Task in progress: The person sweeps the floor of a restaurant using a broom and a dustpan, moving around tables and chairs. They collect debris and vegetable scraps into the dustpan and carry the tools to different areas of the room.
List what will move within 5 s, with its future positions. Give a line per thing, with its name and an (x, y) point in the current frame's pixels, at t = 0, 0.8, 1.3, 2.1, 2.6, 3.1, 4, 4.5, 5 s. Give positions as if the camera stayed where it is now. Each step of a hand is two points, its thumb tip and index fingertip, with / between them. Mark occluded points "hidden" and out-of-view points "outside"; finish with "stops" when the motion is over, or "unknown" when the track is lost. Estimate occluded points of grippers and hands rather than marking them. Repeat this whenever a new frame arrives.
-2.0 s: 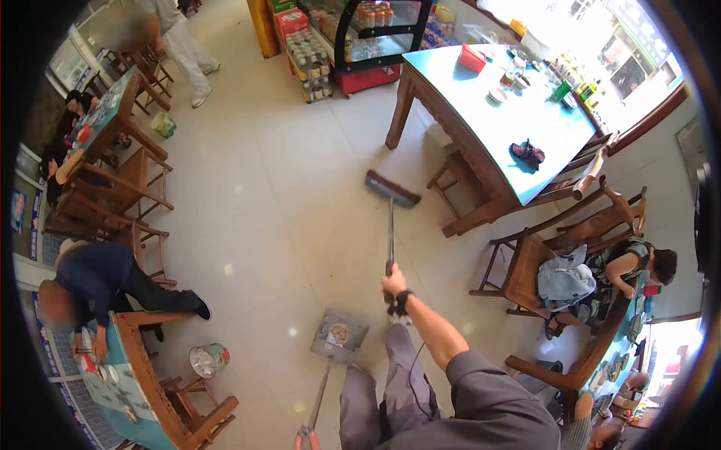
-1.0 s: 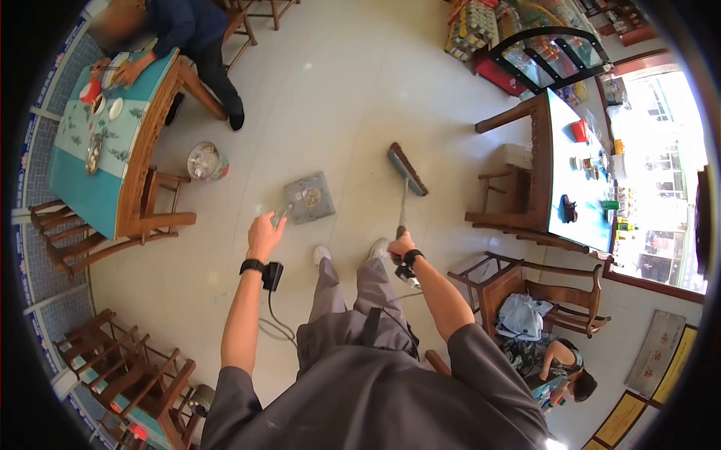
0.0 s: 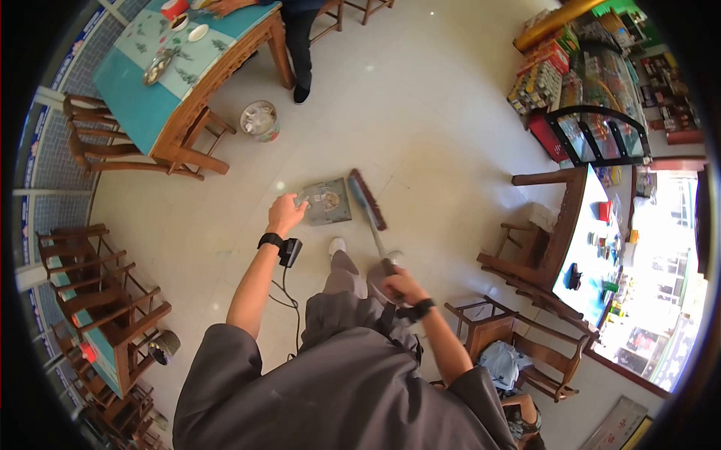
broom with blue head and dark bristles: (366, 202) (309, 184) (267, 236) (200, 327) (211, 383) (174, 357) (124, 313) (132, 306) (140, 299)
gray long-handled dustpan: (326, 201) (280, 235) (267, 271) (270, 388) (288, 378) (278, 373) (260, 370) (252, 368) (244, 365)
left hand: (306, 205)/(294, 196) (270, 260)/(263, 260) (275, 316)/(271, 316) (320, 399)/(321, 400) (338, 399)/(346, 398) (335, 399)/(347, 397) (316, 402)/(325, 402) unknown
right hand: (388, 282)/(389, 271) (362, 257)/(361, 245) (396, 241)/(379, 227) (256, 336)/(249, 327) (216, 347)/(211, 341) (206, 331)/(196, 327) (165, 299)/(160, 293) unknown

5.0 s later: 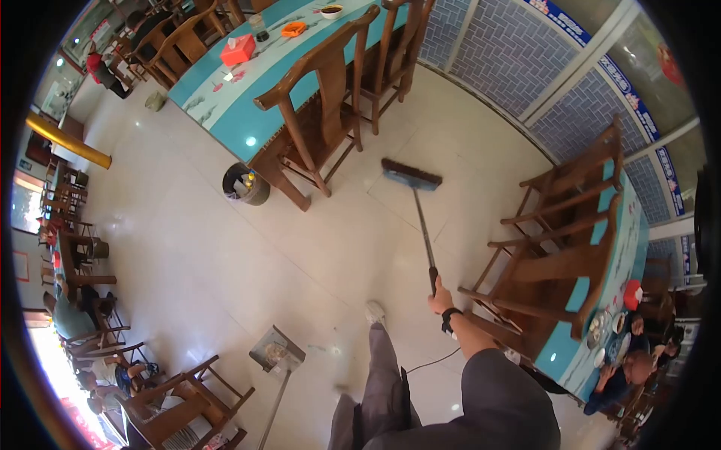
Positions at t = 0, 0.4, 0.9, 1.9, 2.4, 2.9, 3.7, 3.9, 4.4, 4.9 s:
broom with blue head and dark bristles: (380, 302) (383, 304) (314, 398) (326, 437) (325, 448) outside outside (261, 449) (261, 432) outside
gray long-handled dustpan: (281, 391) (285, 390) (280, 442) outside outside outside outside outside outside (259, 445)

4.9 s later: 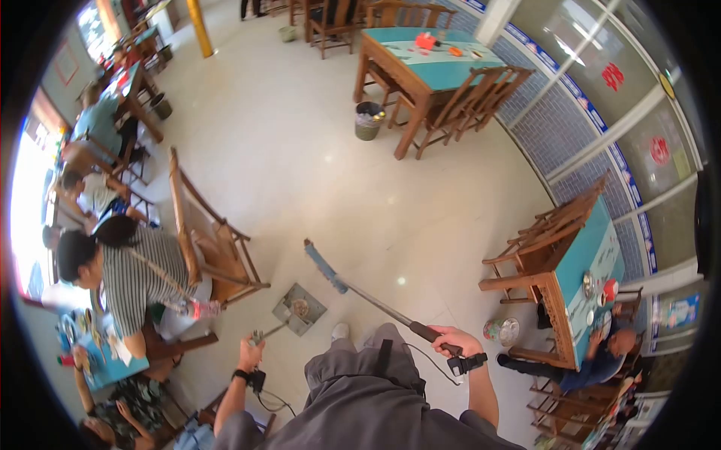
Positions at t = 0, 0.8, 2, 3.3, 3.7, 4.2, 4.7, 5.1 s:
broom with blue head and dark bristles: (327, 269) (458, 210) (445, 180) (452, 186) (467, 190) (480, 206) (495, 226) (473, 312)
gray long-handled dustpan: (299, 309) (371, 146) (386, 71) (395, 78) (406, 87) (433, 126) (465, 181) (516, 250)
left hand: (264, 342)/(254, 335) (327, 164)/(321, 163) (378, 128)/(377, 112) (383, 135)/(387, 120) (380, 124)/(389, 116) unknown
right hand: (434, 345)/(423, 330) (467, 266)/(469, 267) (443, 234)/(445, 234) (441, 238)/(443, 238) (445, 233)/(446, 234) unknown

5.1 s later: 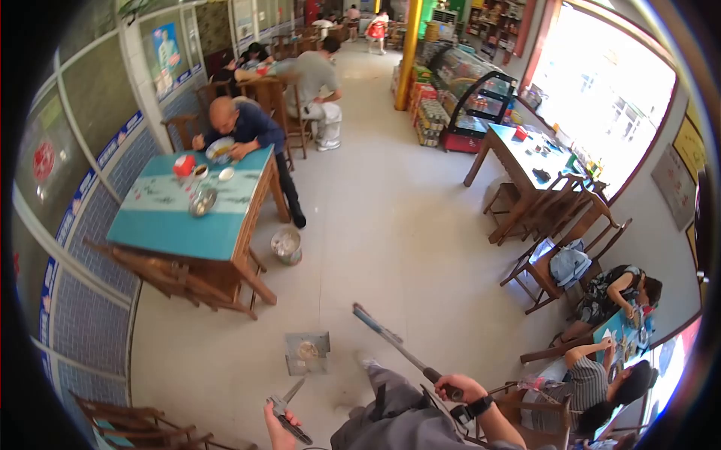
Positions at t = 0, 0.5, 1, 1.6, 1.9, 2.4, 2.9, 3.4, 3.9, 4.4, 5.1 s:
broom with blue head and dark bristles: (379, 326) (464, 278) (454, 209) (451, 136) (452, 118) (469, 97) (505, 117) (499, 131) (491, 115) (468, 119) (459, 111)
gray long-handled dustpan: (308, 353) (363, 276) (381, 178) (409, 121) (417, 105) (432, 93) (450, 108) (461, 108) (459, 105) (444, 99) (436, 102)
left hand: (270, 405)/(282, 411) (292, 269)/(296, 280) (347, 178)/(348, 187) (382, 111)/(381, 116) (394, 96)/(394, 100) (417, 85)/(417, 88) (424, 82)/(425, 84) (438, 81)/(438, 82) (437, 86)/(436, 87) (429, 92)/(429, 93) (421, 95)/(422, 98)
right hand: (437, 384)/(438, 386) (471, 315)/(472, 316) (478, 235)/(479, 237) (464, 153)/(463, 154) (467, 129)/(467, 131) (475, 103)/(474, 105) (493, 121)/(494, 124) (473, 127)/(480, 132) (482, 116)/(485, 121) (457, 128)/(462, 130) (462, 122)/(463, 124)

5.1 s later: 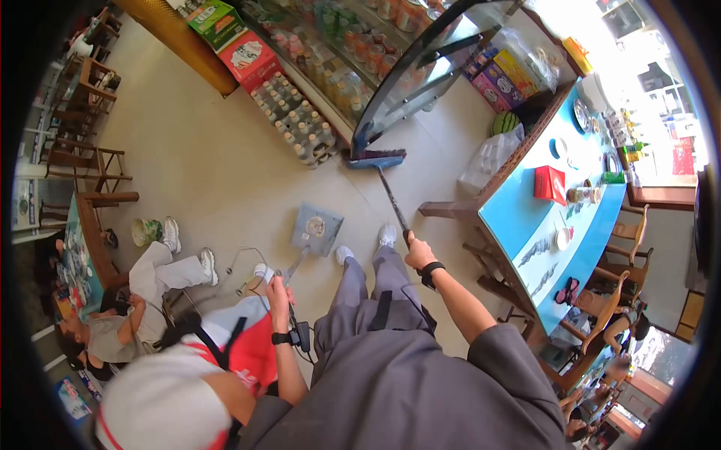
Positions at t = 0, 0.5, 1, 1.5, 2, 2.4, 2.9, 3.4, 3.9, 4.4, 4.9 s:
broom with blue head and dark bristles: (375, 161) (382, 198) (445, 179) (380, 202) (422, 227) (378, 215) (304, 200) (286, 214) (248, 200) (187, 155) (142, 106)
gray long-handled dustpan: (315, 229) (318, 235) (327, 236) (320, 247) (313, 234) (300, 214) (291, 212) (276, 220) (238, 239) (182, 210) (124, 152)
left hand: (278, 278)/(284, 283) (283, 265)/(282, 273) (281, 280)/(280, 283) (281, 274)/(280, 276) (265, 243)/(264, 232) (254, 213)/(254, 207) (250, 216)/(251, 210) (239, 229)/(238, 231) (236, 270)/(237, 273) (184, 251)/(195, 259) (125, 189)/(133, 192)
right hand: (412, 257)/(412, 241) (452, 296)/(449, 272) (415, 233)/(416, 230) (404, 285)/(405, 275) (413, 279)/(415, 278) (341, 276)/(347, 274) (398, 265)/(401, 261) (381, 263)/(384, 261) (343, 251)/(338, 237) (258, 160)/(260, 155) (179, 93)/(181, 93)

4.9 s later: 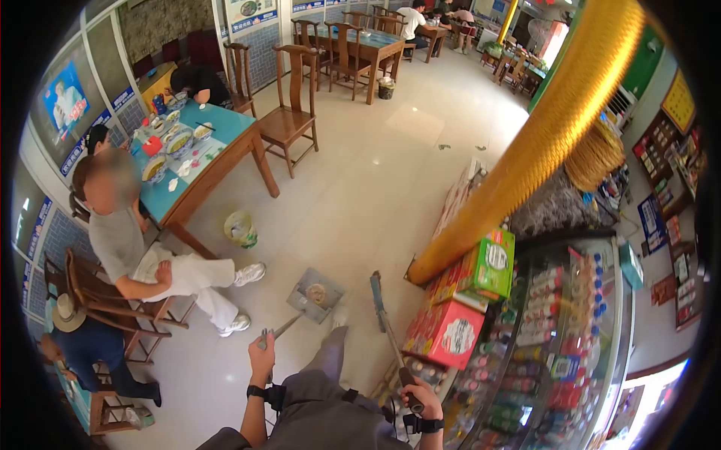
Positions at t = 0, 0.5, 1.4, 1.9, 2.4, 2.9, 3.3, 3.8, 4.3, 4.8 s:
broom with blue head and dark bristles: (379, 301) (415, 169) (410, 74) (403, 52) (405, 51) (400, 52) (396, 50) (395, 52) (409, 53) (417, 61)
gray long-handled dustpan: (314, 295) (347, 187) (368, 95) (377, 72) (384, 65) (391, 63) (394, 59) (391, 58) (387, 59) (396, 57)
left hand: (271, 334)/(274, 344) (314, 197)/(309, 208) (352, 94)/(351, 101) (361, 68)/(357, 75) (372, 59)/(370, 64) (377, 55)/(377, 58) (384, 52)/(386, 55) (380, 53)/(381, 55) (379, 55)/(377, 59) (388, 53)/(384, 57)
right hand: (404, 389)/(405, 382) (428, 229)/(428, 227) (426, 90)/(427, 92) (414, 62)/(415, 63) (414, 57)/(414, 57) (402, 57)/(402, 60) (387, 49)/(388, 53) (398, 57)/(400, 60) (424, 58)/(425, 60) (419, 67)/(421, 70)

